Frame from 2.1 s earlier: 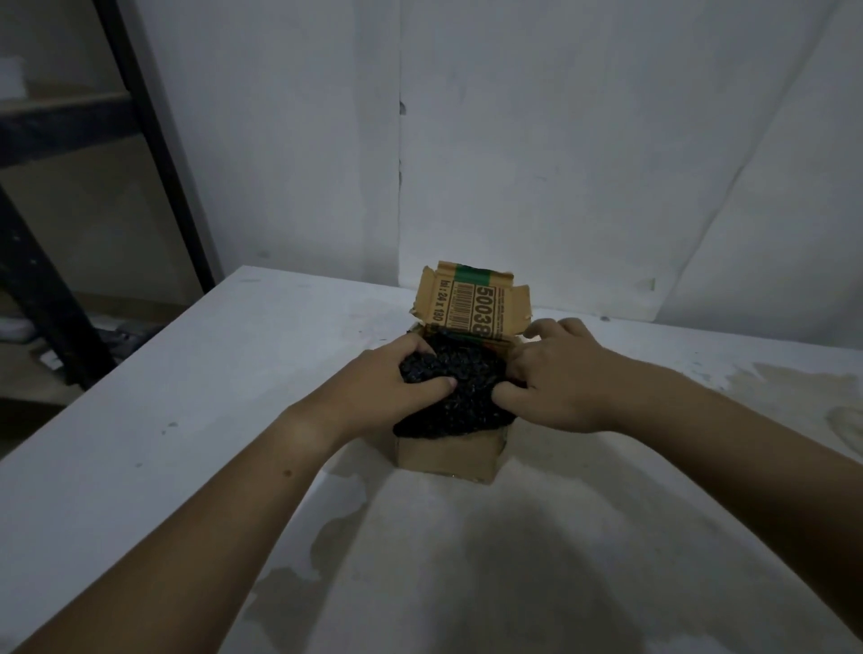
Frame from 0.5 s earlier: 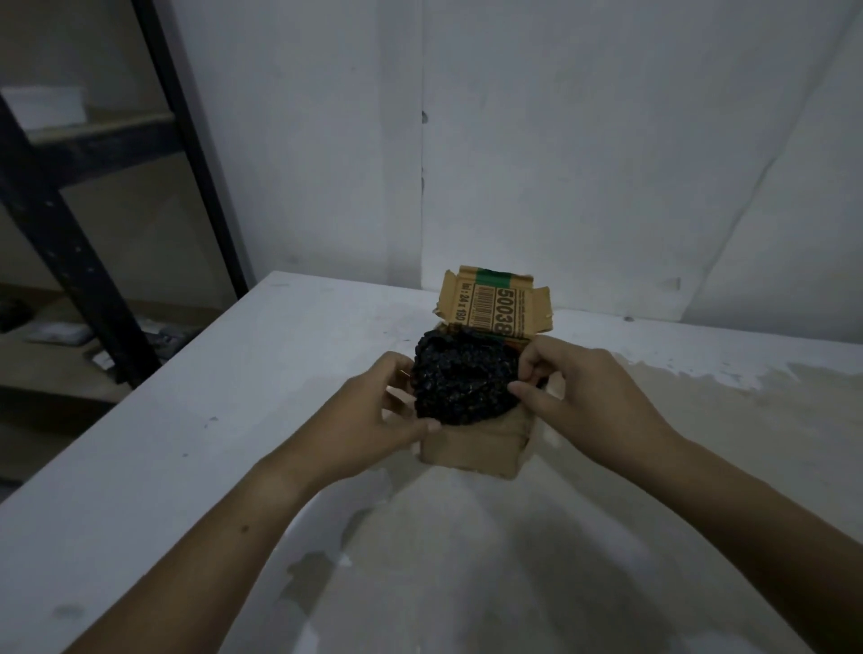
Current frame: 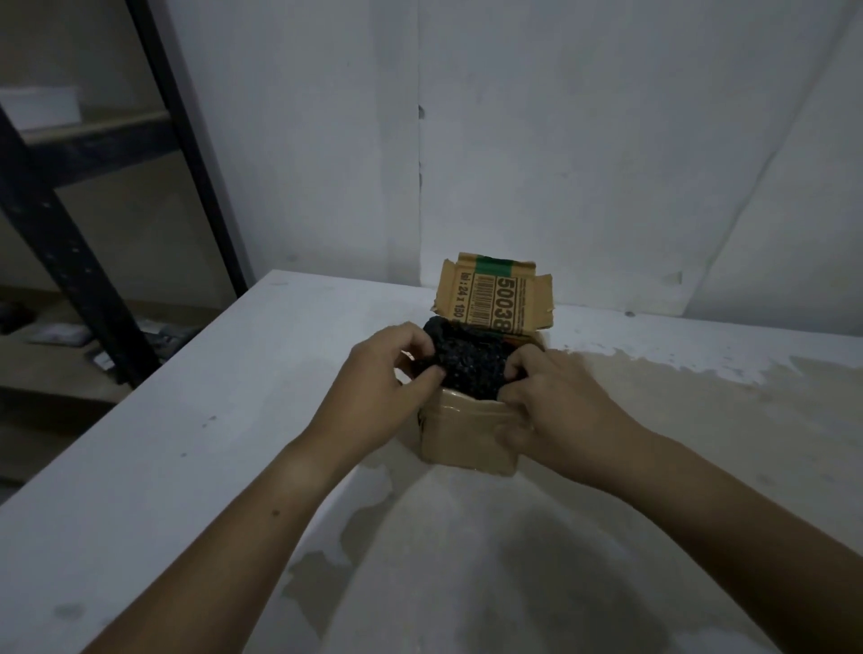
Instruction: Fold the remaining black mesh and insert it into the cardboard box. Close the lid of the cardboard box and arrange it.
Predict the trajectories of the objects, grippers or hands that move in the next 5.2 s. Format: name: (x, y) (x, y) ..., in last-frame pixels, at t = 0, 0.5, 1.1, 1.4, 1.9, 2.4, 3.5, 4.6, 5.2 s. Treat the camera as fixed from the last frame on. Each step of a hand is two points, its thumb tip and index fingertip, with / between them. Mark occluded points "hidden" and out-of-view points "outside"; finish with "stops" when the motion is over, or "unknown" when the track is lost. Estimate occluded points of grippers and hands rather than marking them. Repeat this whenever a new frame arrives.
black mesh bundle: (469, 361) (476, 362) (469, 356) (467, 358) (463, 361) (465, 358) (468, 357) (486, 369) (486, 369)
left hand: (439, 367)/(435, 357) (437, 397)/(426, 375) (406, 297)/(440, 323) (440, 360)/(437, 362) (442, 348)/(433, 362) (432, 363)/(427, 357) (440, 356)/(430, 361) (440, 341)/(447, 319) (428, 322)/(444, 307)
right hand: (496, 431)/(495, 418) (504, 431)/(509, 385) (503, 429)/(504, 386) (499, 437)/(481, 383) (489, 409)/(460, 395) (476, 415)/(445, 375) (485, 374)/(463, 334) (551, 310)/(556, 288) (544, 350)/(533, 342)

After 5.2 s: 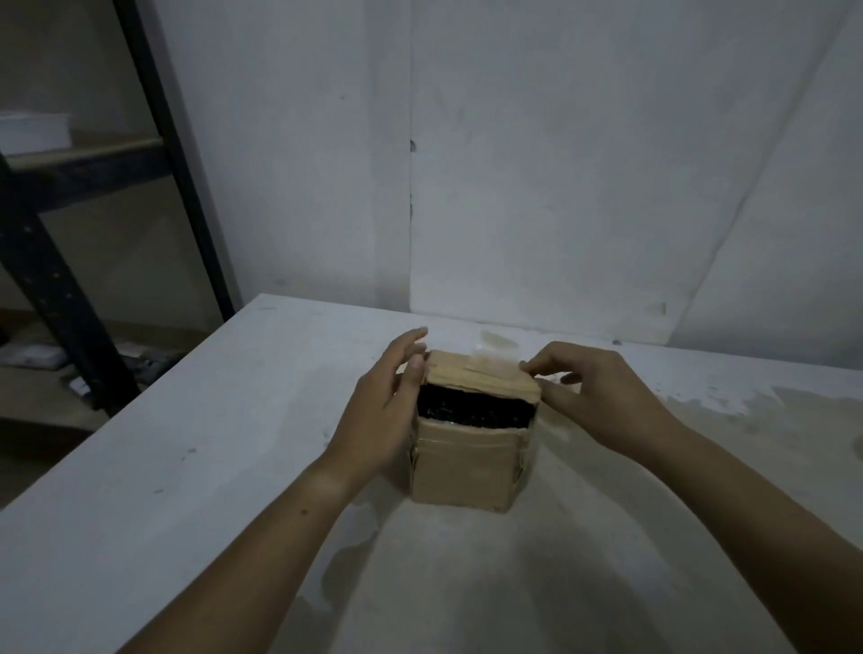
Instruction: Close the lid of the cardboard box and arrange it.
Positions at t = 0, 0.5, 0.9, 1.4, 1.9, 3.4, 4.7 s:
small cardboard box: (472, 434) (469, 430) (468, 430) (466, 430) (467, 430) (470, 430) (482, 382)
left hand: (418, 355)/(433, 339) (429, 372)/(445, 355) (444, 397)/(455, 366) (444, 411)/(464, 372) (446, 405)/(473, 385) (469, 466)/(446, 362) (473, 406)/(451, 345)
right hand: (534, 383)/(523, 376) (527, 438)/(524, 399) (527, 426)/(520, 424) (511, 448)/(508, 426) (506, 450)/(509, 440) (465, 476)/(540, 391) (497, 423)/(532, 361)

